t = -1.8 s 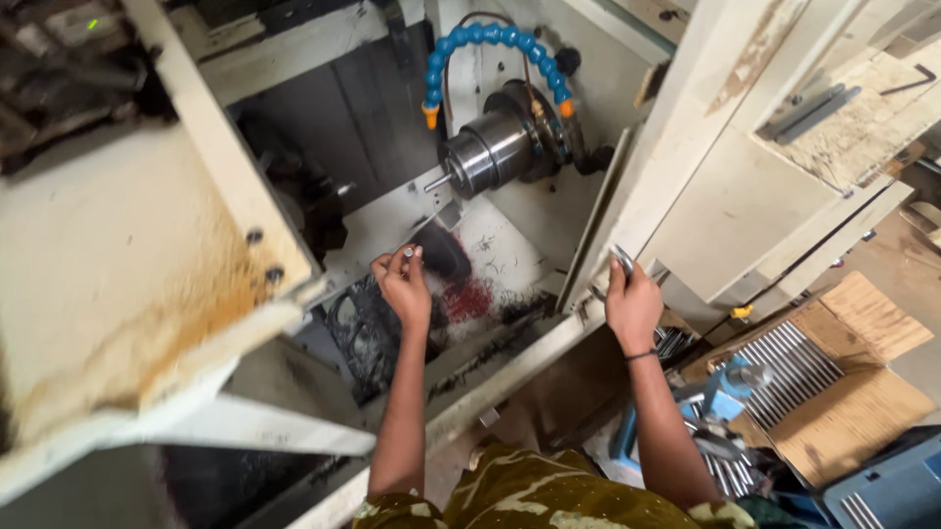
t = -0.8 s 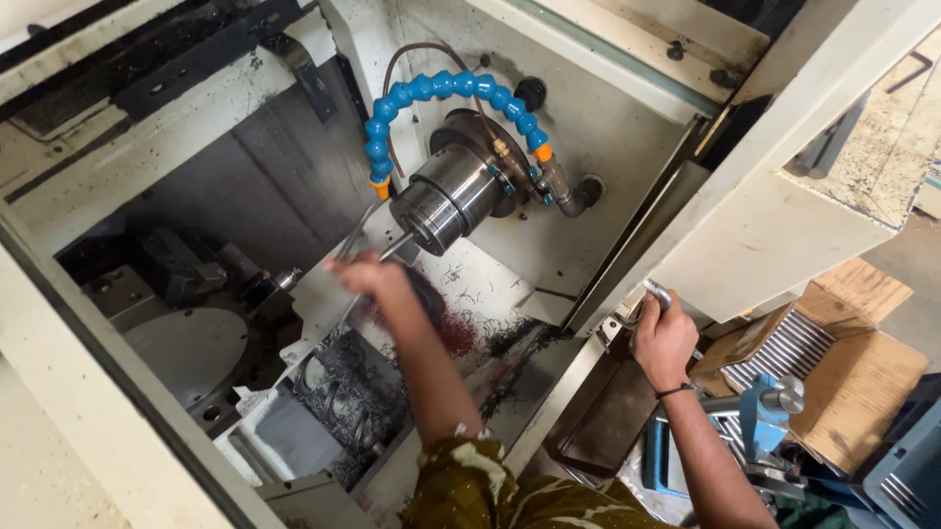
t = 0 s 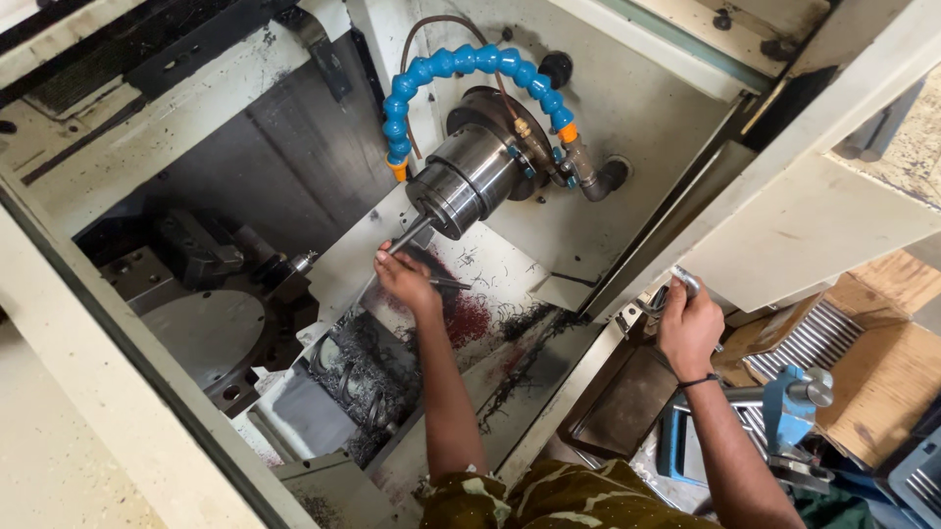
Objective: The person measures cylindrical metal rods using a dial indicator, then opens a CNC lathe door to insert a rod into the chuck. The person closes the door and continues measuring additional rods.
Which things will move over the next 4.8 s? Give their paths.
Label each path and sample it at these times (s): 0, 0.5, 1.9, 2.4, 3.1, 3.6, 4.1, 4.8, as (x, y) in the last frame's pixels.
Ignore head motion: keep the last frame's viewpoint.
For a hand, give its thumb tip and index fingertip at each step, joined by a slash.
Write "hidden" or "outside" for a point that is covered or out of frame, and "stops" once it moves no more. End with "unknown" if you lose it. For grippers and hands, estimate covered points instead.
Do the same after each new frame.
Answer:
steel rod: (441, 281) (437, 284) hidden hidden hidden hidden (413, 277) (383, 264)
white sliding lathe door with tape residue: (794, 176) (793, 179) (810, 164) (802, 164) (799, 165) (783, 173) (790, 172) (798, 172)
left hand: (377, 256)/(392, 245) (389, 235)/(400, 225) (428, 246)/(416, 237) (428, 241)/(415, 231) (424, 243)/(412, 233) (380, 242)/(389, 243) (343, 227)/(351, 236) (312, 245)/(328, 251)
right hand: (677, 278)/(676, 281) (680, 278)/(678, 278) (693, 273)/(692, 269) (692, 270)/(690, 271) (690, 273)/(689, 278) (687, 276)/(684, 281) (685, 278)/(686, 280) (685, 285)/(686, 290)

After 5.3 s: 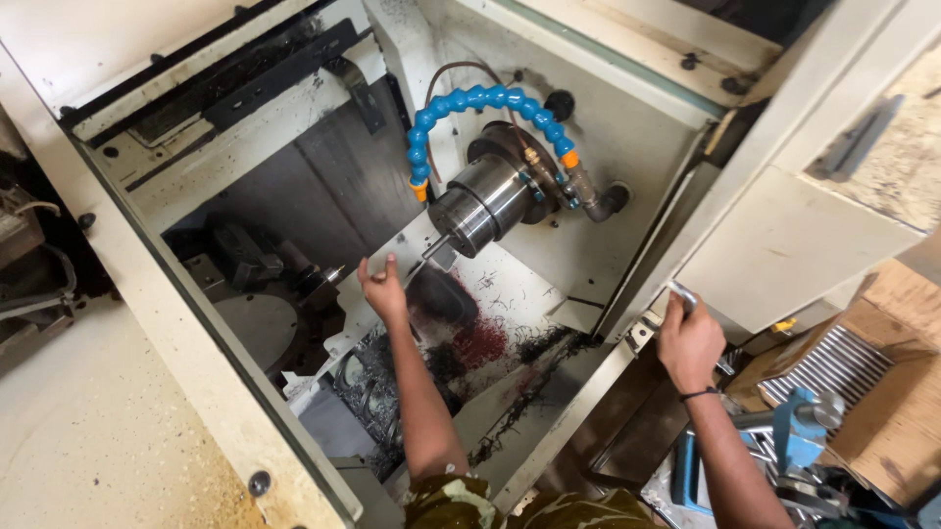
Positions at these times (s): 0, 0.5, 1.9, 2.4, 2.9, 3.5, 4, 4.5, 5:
steel rod: (407, 322) hidden outside outside outside hidden hidden hidden outside
steel rod: (722, 363) hidden hidden hidden hidden outside outside hidden hidden
white sliding lathe door with tape residue: (772, 184) (909, 314) outside outside hidden hidden hidden hidden hidden
left hand: (384, 248)/(373, 256) (459, 349)/(461, 364) outside outside outside outside outside outside outside
right hand: (675, 294)/(678, 297) (709, 330)/(710, 333) outside outside outside outside outside outside outside

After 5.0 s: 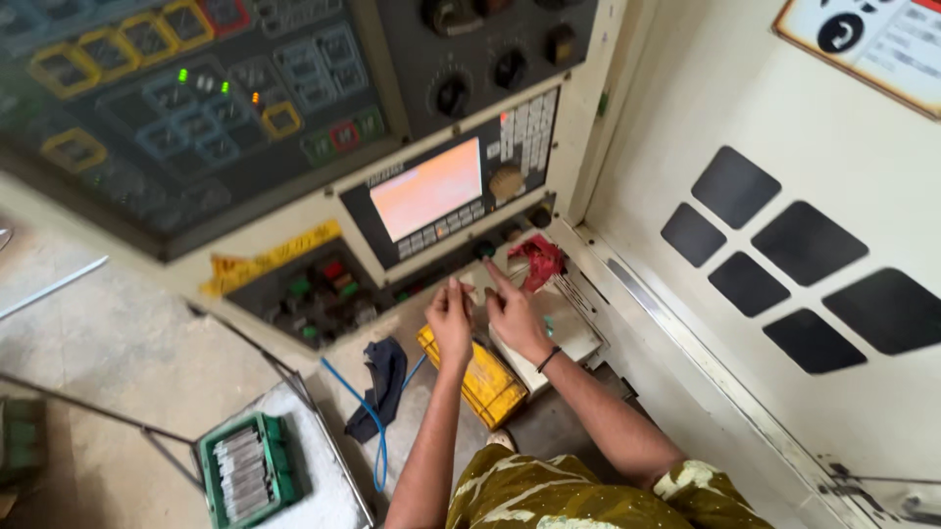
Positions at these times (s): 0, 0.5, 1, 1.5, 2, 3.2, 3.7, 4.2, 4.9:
steel rod: (468, 301) (543, 358) outside outside outside outside outside outside outside
left hand: (451, 282)/(469, 294) (528, 275)/(537, 299) outside/(726, 479) outside outside outside outside outside outside
right hand: (487, 295)/(486, 260) (540, 373)/(548, 365) outside outside outside outside outside outside outside

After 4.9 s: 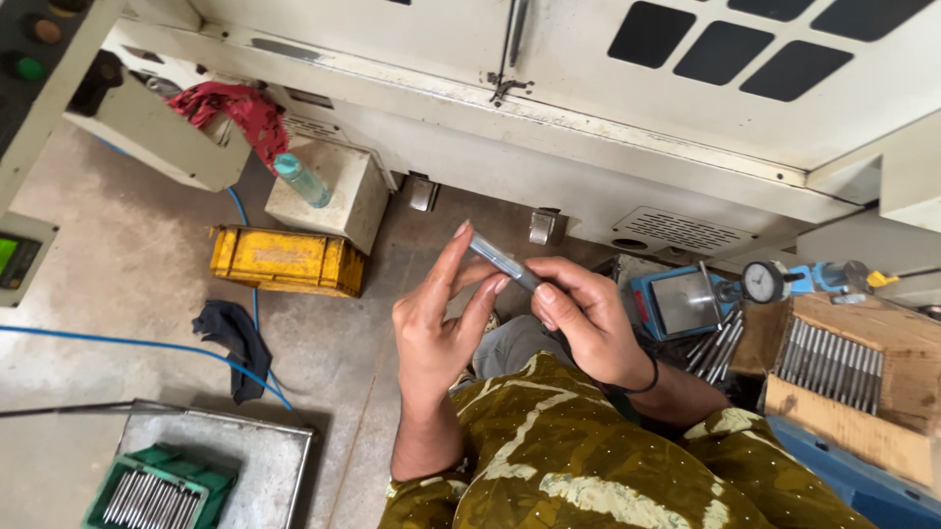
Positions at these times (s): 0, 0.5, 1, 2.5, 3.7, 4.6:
steel rod: (509, 264) (504, 266) (500, 220) (497, 216) (521, 235) (579, 293)
left hand: (496, 280)/(463, 223) (491, 278)/(459, 223) (485, 237)/(455, 181) (500, 242)/(462, 175) (409, 236)/(369, 190) (543, 288)/(552, 273)
right hand: (544, 291)/(518, 270) (539, 286)/(513, 268) (530, 246)/(507, 231) (522, 240)/(520, 221) (533, 260)/(538, 240) (582, 304)/(580, 287)

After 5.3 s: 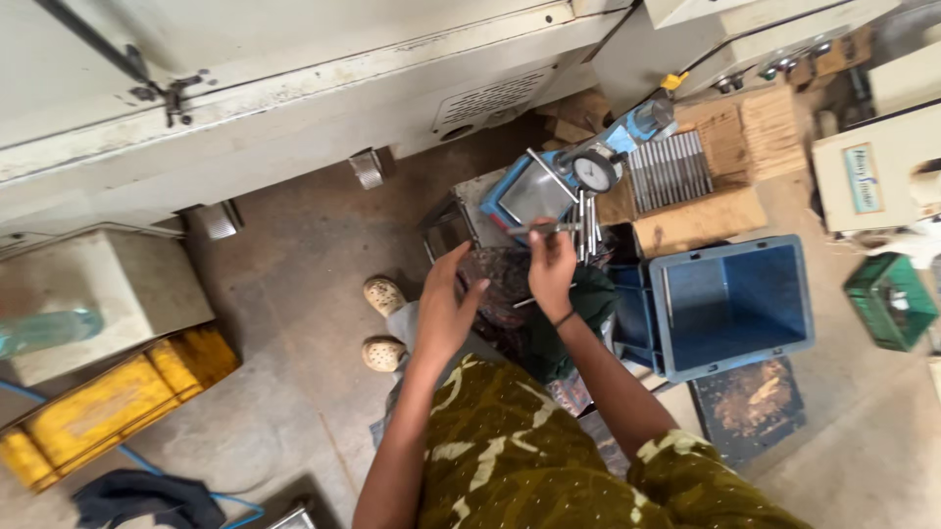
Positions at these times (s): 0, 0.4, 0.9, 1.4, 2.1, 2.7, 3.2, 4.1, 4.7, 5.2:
steel rod: (547, 228) (551, 207) (554, 198) (557, 182) (559, 179) (555, 187) (558, 183) (554, 175) (558, 170) (548, 214)
left hand: (481, 283)/(462, 246) (458, 277)/(449, 257) (462, 265)/(456, 246) (455, 268)/(449, 251) (453, 270)/(448, 253) (455, 267)/(448, 251) (458, 269)/(451, 253) (456, 267)/(450, 251) stops
right hand: (529, 227)/(531, 217) (542, 197)/(543, 191) (540, 188)/(543, 180) (539, 175)/(543, 168) (538, 173)/(544, 165) (534, 179)/(539, 174) (535, 175)/(539, 170) (533, 165)/(539, 160) (533, 159)/(540, 154) (528, 209)/(533, 206)

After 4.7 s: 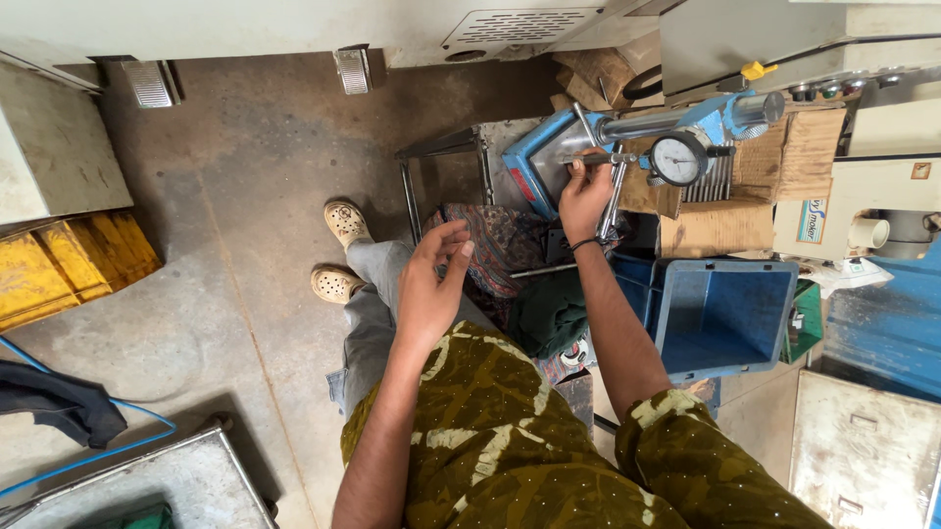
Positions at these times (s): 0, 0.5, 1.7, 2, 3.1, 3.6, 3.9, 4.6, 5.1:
steel rod: (598, 159) (573, 206) (549, 262) (511, 270) (524, 277) (507, 280) (524, 303) (485, 323) (471, 318)
left hand: (466, 246)/(459, 223) (461, 251)/(455, 226) (501, 263)/(493, 239) (488, 239)/(499, 233) (458, 242)/(486, 279) (454, 242)/(476, 281) (460, 248)/(476, 276) (475, 259)/(487, 278) (470, 263)/(465, 299)
right hand: (574, 140)/(582, 135) (552, 195)/(558, 193) (519, 270)/(532, 266) (512, 291)/(512, 265) (537, 273)/(518, 266) (521, 277)/(503, 269) (541, 306)/(520, 287) (509, 333)/(496, 319) (493, 327)/(487, 321)

